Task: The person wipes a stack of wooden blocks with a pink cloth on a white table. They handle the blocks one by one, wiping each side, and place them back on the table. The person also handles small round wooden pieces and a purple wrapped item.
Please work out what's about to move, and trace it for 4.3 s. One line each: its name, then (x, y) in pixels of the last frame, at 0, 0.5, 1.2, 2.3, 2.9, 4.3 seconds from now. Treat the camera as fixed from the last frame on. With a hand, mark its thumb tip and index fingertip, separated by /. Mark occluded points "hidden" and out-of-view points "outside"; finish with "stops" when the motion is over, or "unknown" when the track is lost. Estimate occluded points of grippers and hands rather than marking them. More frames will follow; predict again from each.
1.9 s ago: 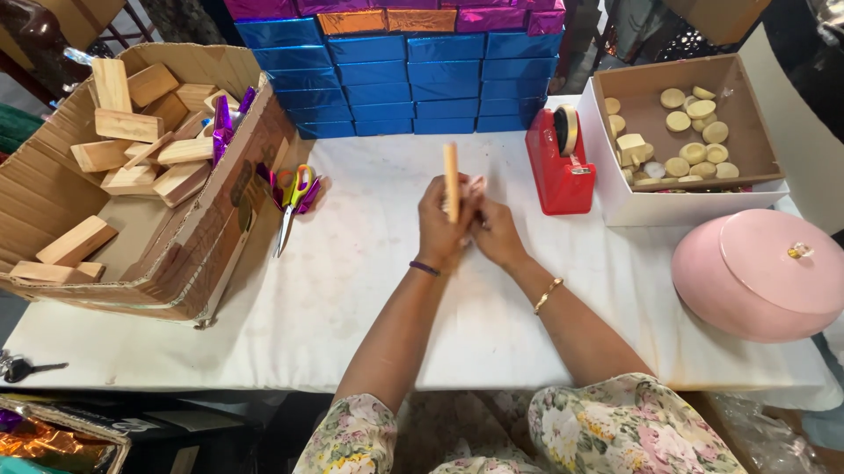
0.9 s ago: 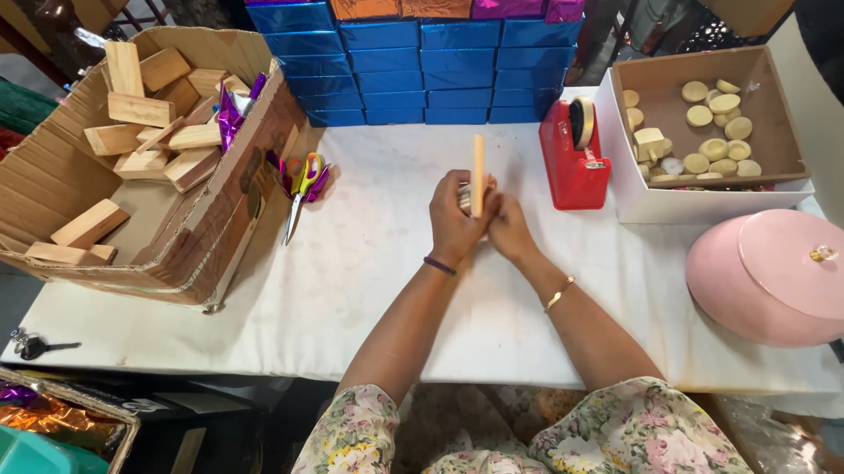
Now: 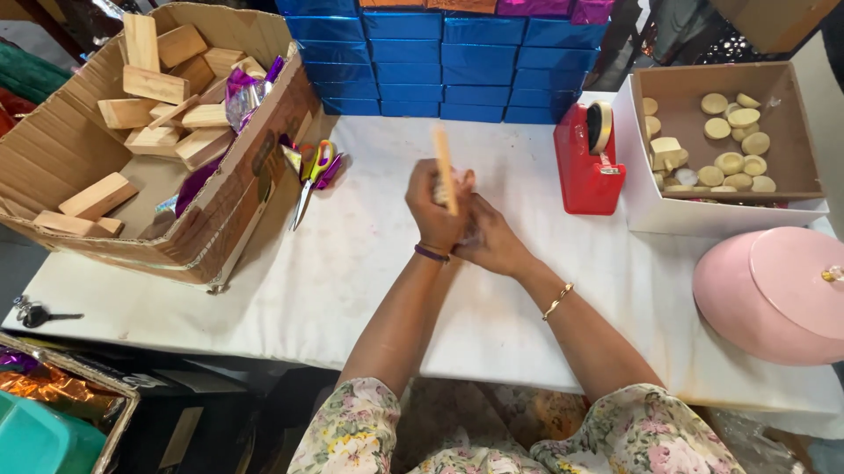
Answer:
wooden box with swivel lid: (446, 178) (409, 162) (409, 164) (482, 179) (443, 190) (433, 189)
pink cloth: (463, 184) (455, 204) (451, 209) (497, 208) (487, 204) (488, 210)
left hand: (460, 170)/(443, 172) (418, 157)/(429, 168) (413, 157)/(427, 171) (496, 182)/(484, 180) (443, 162)/(448, 163) (428, 165)/(439, 165)
right hand: (451, 250)/(449, 209) (466, 238)/(451, 208) (448, 247)/(449, 215) (482, 217)/(479, 198) (476, 211)/(481, 208) (478, 213)/(479, 217)

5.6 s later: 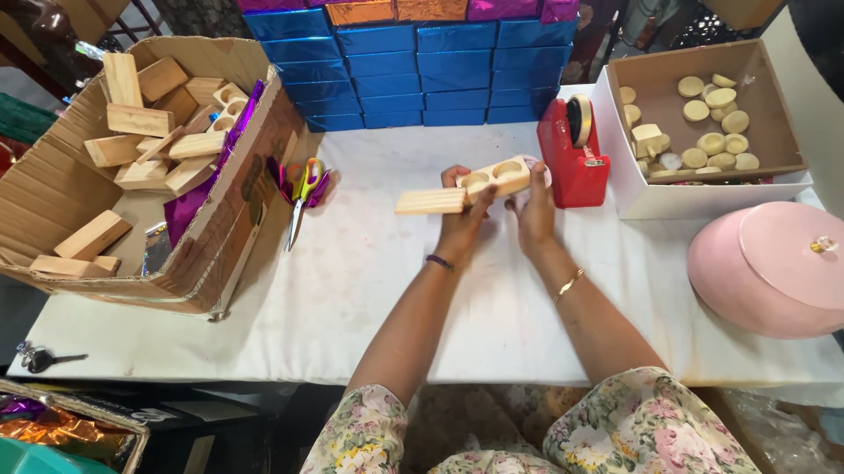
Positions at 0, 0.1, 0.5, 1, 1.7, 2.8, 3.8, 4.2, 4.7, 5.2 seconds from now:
wooden box with swivel lid: (468, 190) (469, 184) (472, 187) (464, 184) (453, 172) (439, 185) (458, 182) (468, 178) (485, 184) (447, 188)
pink cloth: (538, 171) (523, 172) (521, 155) (504, 155) (470, 179) (632, 121) (689, 103) (680, 80) (533, 192) (533, 197)
small round wooden piece: hidden hidden hidden hidden hidden hidden hidden (669, 66) (529, 176) (516, 183)
left hand: (496, 190)/(474, 172) (474, 179)/(475, 174) (466, 184)/(493, 174) (459, 178)/(487, 169) (440, 176)/(467, 162) (456, 198)/(415, 164) (473, 205)/(441, 167) (467, 235)/(458, 198) (495, 211)/(481, 167) (452, 195)/(458, 167)
right hand: (534, 164)/(516, 171) (520, 177)/(503, 162) (500, 182)/(534, 145) (489, 185)/(509, 141) (475, 207)/(473, 159) (618, 118)/(637, 97) (691, 116)/(703, 94) (654, 80)/(681, 53) (513, 196)/(520, 164) (514, 197)/(515, 178)

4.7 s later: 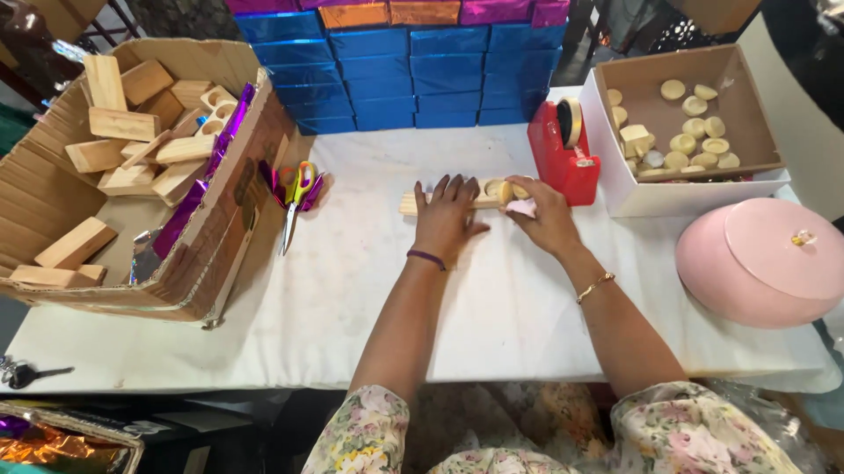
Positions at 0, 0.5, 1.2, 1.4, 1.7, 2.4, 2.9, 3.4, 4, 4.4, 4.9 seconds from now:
wooden box with swivel lid: (475, 198) (437, 202) (414, 208) stops
pink cloth: (522, 207) (522, 211) (506, 226) (504, 221) (522, 198) (490, 200) (516, 202) (501, 205) (500, 214) (487, 221) (482, 229)
small round wooden piece: (518, 191) (505, 197) (500, 241) stops
left hand: (484, 225)/(470, 182) (442, 209)/(448, 181) (465, 186)/(456, 184) (463, 190)/(461, 180) (457, 183)/(471, 180) (476, 188)/(484, 181) (494, 199)/(500, 188) (479, 189)/(504, 175) (468, 187)/(477, 161) (461, 181)/(468, 158) (449, 184)/(454, 161)
right hand: (503, 210)/(509, 179) (504, 211)/(504, 192) (493, 233)/(495, 231) (495, 227)/(499, 211) (523, 192)/(534, 176) (491, 209)/(484, 194) (504, 204)/(499, 200) (498, 214)/(493, 193) (498, 224)/(486, 196) (490, 234)/(473, 210) (486, 238)/(469, 219)

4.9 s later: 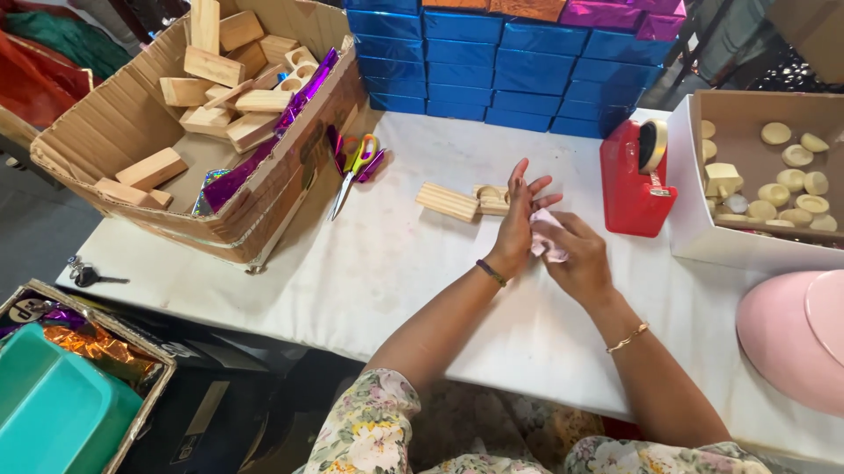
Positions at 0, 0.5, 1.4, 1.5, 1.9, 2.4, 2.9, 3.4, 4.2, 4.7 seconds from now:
pink cloth: (546, 236) (550, 238) (576, 221) (589, 211) (596, 209) (606, 202) (595, 206) (592, 205) (568, 195) (572, 201)
small round wooden piece: hidden hidden (551, 335) (551, 335) (551, 335) (599, 352) (650, 370) (570, 200) (545, 188) (547, 195)
left hand: (522, 182)/(530, 161) (531, 187)/(533, 161) (564, 201)/(565, 191) (568, 207)/(564, 192) (602, 440)/(629, 398) (516, 413)/(524, 391) (590, 379)/(617, 356) (554, 213)/(561, 187) (547, 185)/(549, 174) (554, 203)/(555, 180)
right hand: (548, 246)/(536, 223) (549, 249)/(539, 224) (569, 222)/(569, 201) (582, 216)/(584, 197) (596, 208)/(599, 194) (605, 201)/(609, 187) (589, 208)/(597, 189) (587, 210)/(598, 186) (561, 192)/(559, 178) (564, 198)/(565, 185)

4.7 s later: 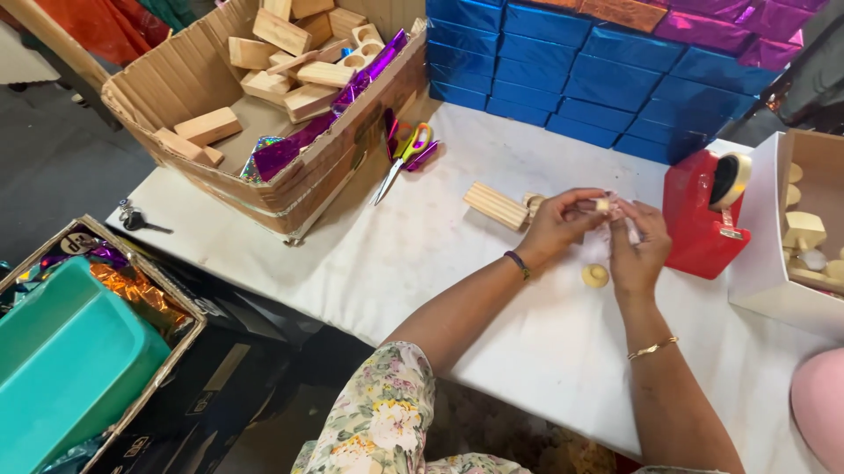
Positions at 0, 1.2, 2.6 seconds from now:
pink cloth: (622, 219) (624, 206) (602, 212)
left hand: (602, 218)/(606, 195) (601, 213)/(611, 197) (591, 188)/(607, 173)
right hand: (614, 214)/(618, 201) (623, 204)/(625, 194) (598, 219)/(598, 192)

